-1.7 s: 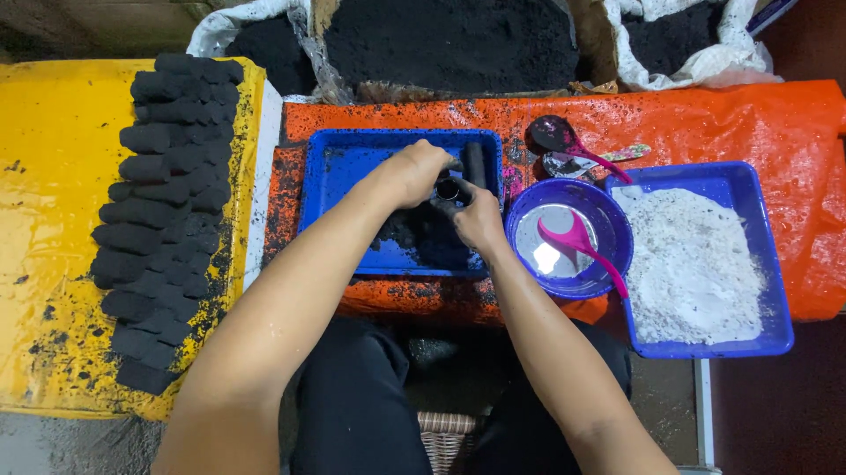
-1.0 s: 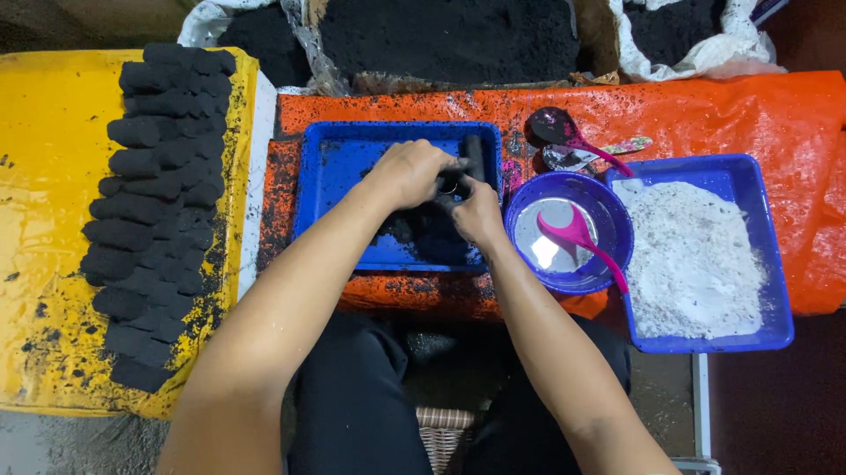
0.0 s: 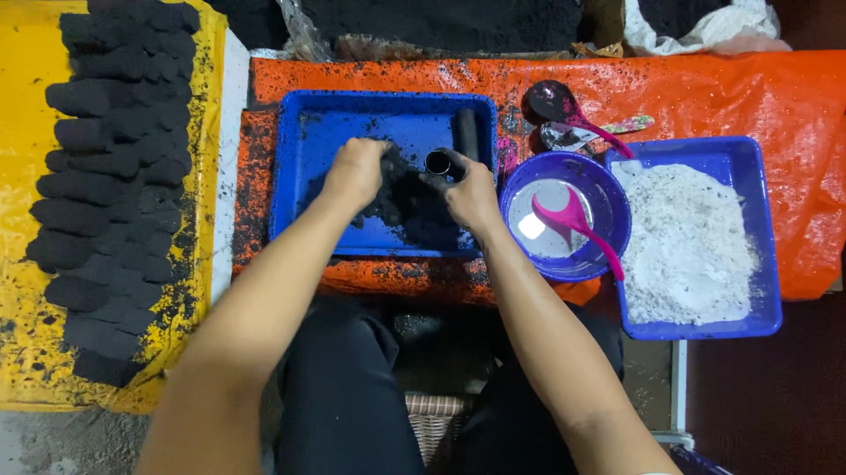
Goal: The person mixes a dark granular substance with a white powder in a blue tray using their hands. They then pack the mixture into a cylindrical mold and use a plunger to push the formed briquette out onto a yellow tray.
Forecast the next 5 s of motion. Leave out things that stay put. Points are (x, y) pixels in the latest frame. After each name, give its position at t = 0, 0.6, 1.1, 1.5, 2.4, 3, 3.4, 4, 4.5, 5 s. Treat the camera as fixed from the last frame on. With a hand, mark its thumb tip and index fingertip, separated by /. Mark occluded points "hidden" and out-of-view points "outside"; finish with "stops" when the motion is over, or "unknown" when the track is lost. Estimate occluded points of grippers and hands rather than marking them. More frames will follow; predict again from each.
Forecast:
left hand: (371, 158)/(386, 157) (416, 140)/(426, 143) (423, 143)/(436, 147) (423, 145)/(435, 150) (405, 143)/(429, 123) (376, 181)/(392, 172) (404, 137)/(423, 129) (412, 136)/(430, 137) (417, 148)/(436, 147) (430, 154)/(446, 149)

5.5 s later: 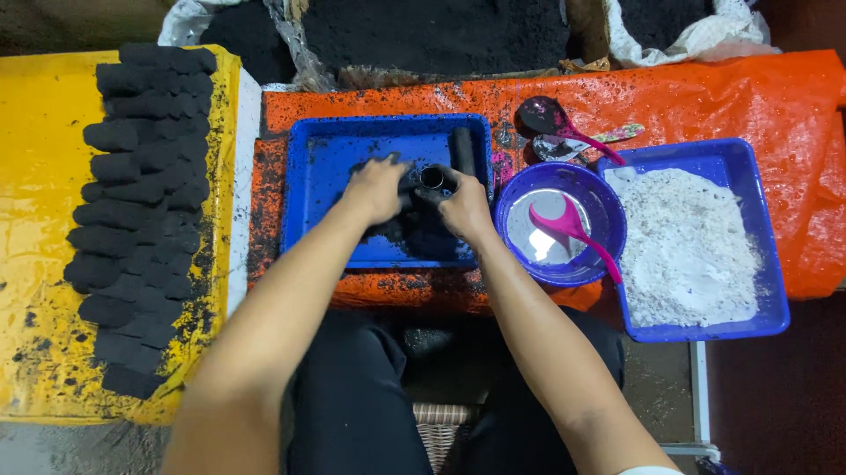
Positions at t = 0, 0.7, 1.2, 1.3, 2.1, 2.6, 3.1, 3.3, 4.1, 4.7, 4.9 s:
left hand: (403, 196)/(412, 172) (394, 201)/(394, 190) (411, 163)/(424, 155) (411, 165)/(424, 160) (420, 168)/(432, 167) (408, 208)/(412, 174) (386, 202)/(395, 202) (395, 185)/(402, 183) (415, 172)/(430, 172) (418, 175)/(436, 172) (423, 184)/(438, 179)

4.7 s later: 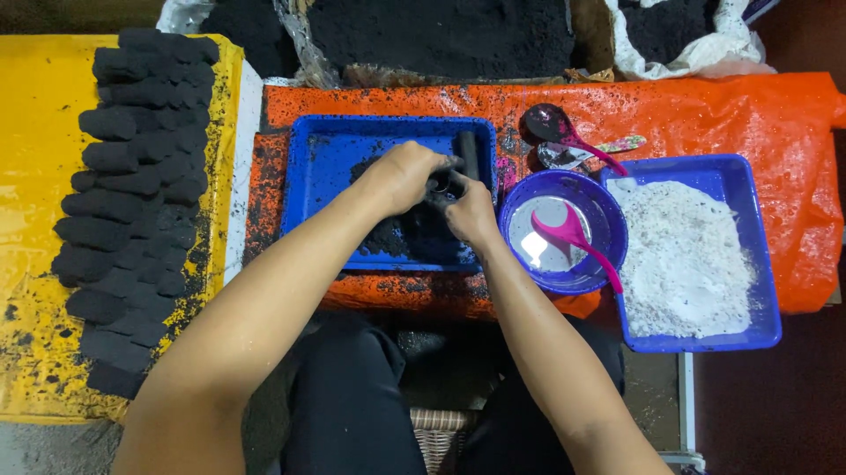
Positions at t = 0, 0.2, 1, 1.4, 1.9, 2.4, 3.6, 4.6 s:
left hand: (426, 177)/(444, 174) (431, 187)/(446, 182) (407, 224)/(417, 207) (392, 240)/(394, 220) (364, 213)/(378, 207) (431, 177)/(434, 173) (440, 175)/(448, 169) (393, 232)/(403, 221)

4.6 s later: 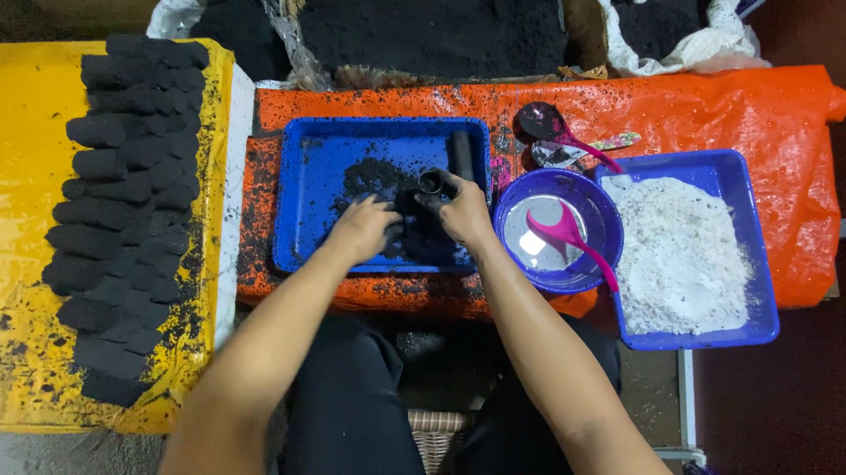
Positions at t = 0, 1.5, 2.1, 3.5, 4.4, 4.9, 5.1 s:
left hand: (387, 234)/(397, 223) (423, 174)/(433, 171) (406, 174)/(426, 160) (392, 216)/(402, 210) (424, 186)/(438, 186) (424, 186)/(437, 190) (419, 180)/(434, 184)
right hand: (419, 195)/(431, 171) (422, 199)/(426, 177) (425, 197)/(426, 176) (422, 196)/(427, 172) (428, 198)/(429, 183) stops

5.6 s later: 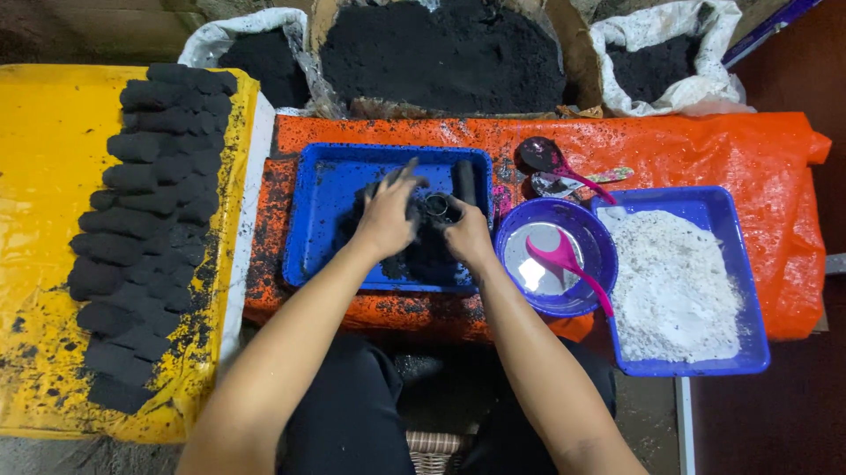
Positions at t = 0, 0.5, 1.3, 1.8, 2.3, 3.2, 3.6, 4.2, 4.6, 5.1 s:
cylindrical metal tube mold: (438, 207) (433, 213) (427, 219) (421, 222) (429, 222) (441, 212) stops
dark cylindrical plunger rod: (465, 181) (465, 181) (458, 201) (446, 208) (446, 198) (463, 182) stops
left hand: (416, 212)/(430, 185) (421, 232)/(434, 216) (415, 235)/(429, 219) (412, 234)/(424, 224) (413, 233)/(426, 224) (397, 260)/(374, 211) (411, 227)/(408, 175) (379, 239)/(389, 235) (384, 211)/(391, 208) (408, 186)/(421, 187)
right hand: (427, 226)/(435, 206) (423, 214)/(433, 194) (466, 195)/(471, 185) (452, 192)/(453, 191) (443, 203)/(447, 200) (429, 223)/(445, 196) stops

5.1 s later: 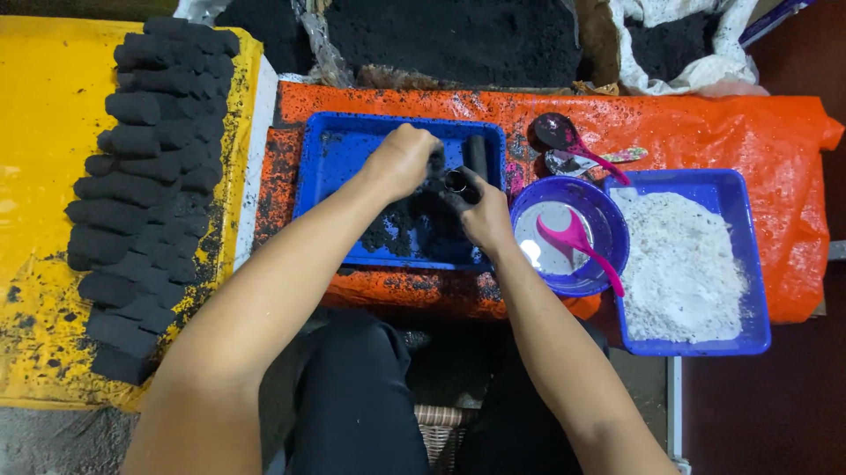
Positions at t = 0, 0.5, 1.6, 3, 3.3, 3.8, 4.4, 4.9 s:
left hand: (422, 159)/(435, 161) (438, 167)/(449, 171) (406, 247)/(367, 186) (377, 190)/(395, 179) (434, 165)/(443, 159) (438, 164)/(454, 163) (438, 164)/(443, 166) (441, 166)/(446, 172)

